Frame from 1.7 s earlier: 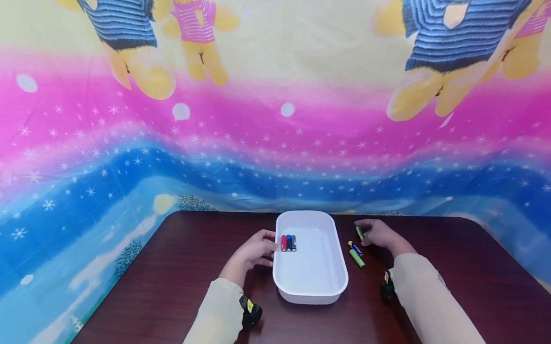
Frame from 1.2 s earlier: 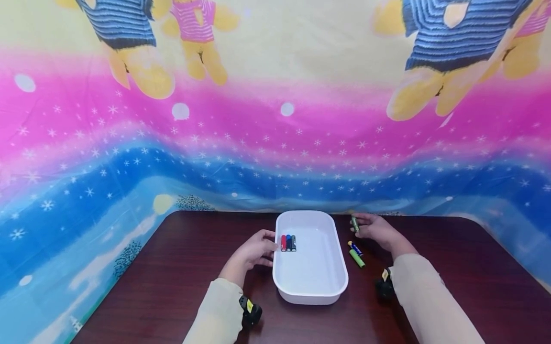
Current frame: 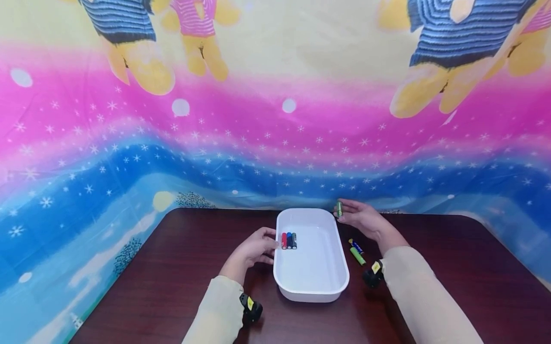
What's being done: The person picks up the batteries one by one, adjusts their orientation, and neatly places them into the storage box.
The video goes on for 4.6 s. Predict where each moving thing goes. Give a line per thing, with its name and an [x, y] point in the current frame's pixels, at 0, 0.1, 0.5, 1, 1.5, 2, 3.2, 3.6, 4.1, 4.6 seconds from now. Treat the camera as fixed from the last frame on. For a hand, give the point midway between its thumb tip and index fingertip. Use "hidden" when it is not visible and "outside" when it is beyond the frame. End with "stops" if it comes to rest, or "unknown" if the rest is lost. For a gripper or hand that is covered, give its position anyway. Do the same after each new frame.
green and yellow patterned battery: [339, 209] [338, 208] [332, 205] [322, 203] [315, 205] [309, 209] [299, 223] [300, 233] [299, 239] [299, 239]
right hand: [343, 208] [341, 207] [335, 205] [326, 204] [318, 205] [313, 208] [302, 225] [303, 236] [302, 241] [301, 242]

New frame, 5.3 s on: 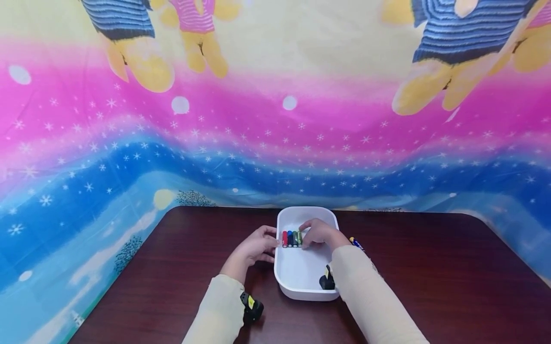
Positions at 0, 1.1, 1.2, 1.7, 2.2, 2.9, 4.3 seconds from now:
blue battery with gold tip: [356, 244] [356, 244] [356, 244] [356, 244] [356, 244] [356, 244] [356, 222]
right hand: [304, 239] [309, 235] [309, 235] [312, 217] [350, 224] [361, 246] [359, 225]

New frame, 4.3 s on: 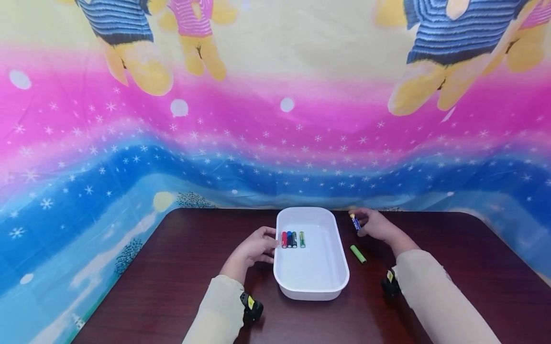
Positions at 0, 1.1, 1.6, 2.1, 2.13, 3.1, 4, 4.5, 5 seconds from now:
blue battery with gold tip: [355, 222] [341, 209] [333, 207] [329, 207] [329, 207] [319, 205] [309, 217] [308, 231] [307, 237]
right hand: [357, 225] [344, 211] [335, 210] [331, 207] [331, 207] [321, 207] [312, 219] [311, 234] [309, 240]

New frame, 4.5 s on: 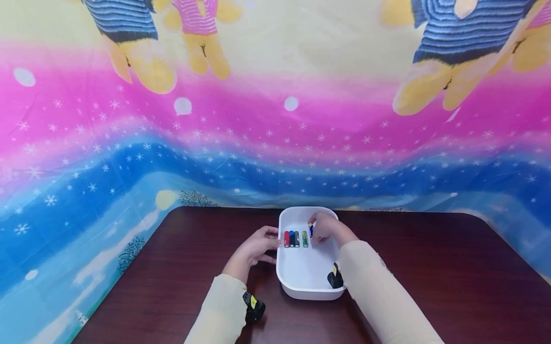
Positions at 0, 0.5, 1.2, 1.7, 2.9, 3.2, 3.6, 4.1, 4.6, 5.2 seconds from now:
plain light green battery: [360, 253] [360, 253] [360, 253] [360, 253] [360, 253] [360, 253] [360, 253] [360, 252] [356, 231] [347, 222]
right hand: [313, 234] [312, 240] [308, 241] [309, 239] [345, 227] [359, 248] [364, 259] [364, 255] [357, 233] [350, 223]

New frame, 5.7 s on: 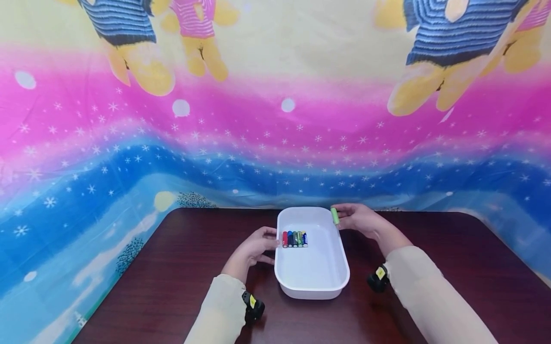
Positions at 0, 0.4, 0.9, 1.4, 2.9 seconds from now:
plain light green battery: [335, 216] [328, 213] [319, 211] [313, 211] [310, 235]
right hand: [338, 217] [330, 214] [323, 212] [316, 214] [312, 238]

